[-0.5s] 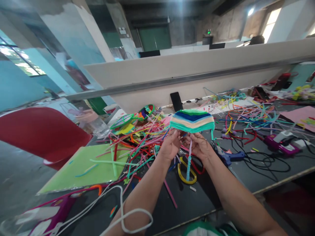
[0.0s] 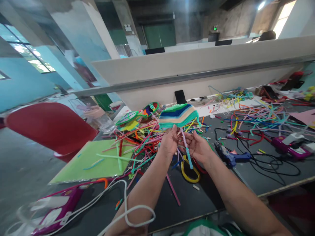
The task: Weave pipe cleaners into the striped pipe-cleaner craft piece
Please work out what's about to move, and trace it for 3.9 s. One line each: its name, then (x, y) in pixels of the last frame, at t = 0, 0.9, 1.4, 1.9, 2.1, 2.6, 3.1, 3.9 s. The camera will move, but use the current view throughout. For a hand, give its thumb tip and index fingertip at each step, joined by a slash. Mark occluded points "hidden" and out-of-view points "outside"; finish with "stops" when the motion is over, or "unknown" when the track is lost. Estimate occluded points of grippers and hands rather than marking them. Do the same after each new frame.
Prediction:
striped pipe-cleaner craft piece with stem: (179, 117) (181, 116) (183, 116) (196, 109) (197, 109) stops
left hand: (178, 125)/(180, 128) (179, 127)/(183, 128) (181, 133)/(184, 127) (190, 134)/(189, 136) (193, 136)/(193, 140) (191, 137)/(190, 143) stops
right hand: (193, 131)/(184, 134) (194, 131)/(183, 133) (196, 130)/(186, 132) (204, 126)/(195, 124) stops

